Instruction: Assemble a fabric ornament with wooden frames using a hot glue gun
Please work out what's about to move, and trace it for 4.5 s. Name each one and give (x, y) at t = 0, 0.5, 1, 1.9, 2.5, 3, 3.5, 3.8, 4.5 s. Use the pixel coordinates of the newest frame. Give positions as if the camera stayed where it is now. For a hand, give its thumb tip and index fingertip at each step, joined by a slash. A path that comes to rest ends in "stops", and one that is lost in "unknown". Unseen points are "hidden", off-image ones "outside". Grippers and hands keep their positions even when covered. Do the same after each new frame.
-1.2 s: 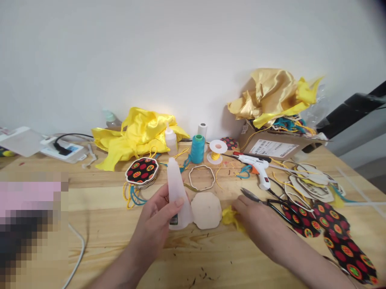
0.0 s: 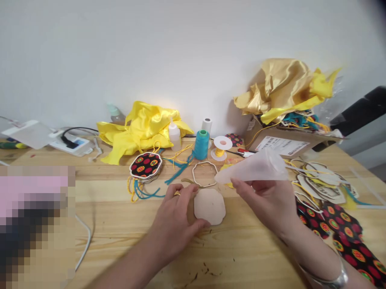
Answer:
translucent plastic glue bottle: (255, 169) (239, 175) (230, 181) (223, 187) (225, 185) (230, 181) (233, 178) (234, 179) (223, 191)
left hand: (203, 219)/(199, 189) (205, 225)/(201, 189) (209, 236)/(199, 183) (207, 228)/(197, 178) (207, 228)/(197, 179) (206, 228)/(197, 180) (207, 227)/(197, 180) (207, 229)/(195, 178) (206, 228)/(195, 177)
right hand: (234, 178)/(236, 177) (225, 184)/(229, 181) (219, 192)/(223, 184) (213, 196)/(217, 188) (215, 194)/(219, 185) (217, 190)/(223, 184) (222, 186)/(229, 183) (221, 189)/(226, 183) (212, 199)/(217, 192)

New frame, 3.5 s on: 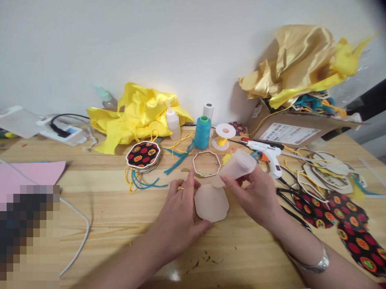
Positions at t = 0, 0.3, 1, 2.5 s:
translucent plastic glue bottle: (236, 168) (237, 168) (225, 181) (228, 178)
right hand: (223, 176)/(231, 172) (223, 179)/(228, 173) (213, 190)/(219, 182) (216, 188)/(221, 178)

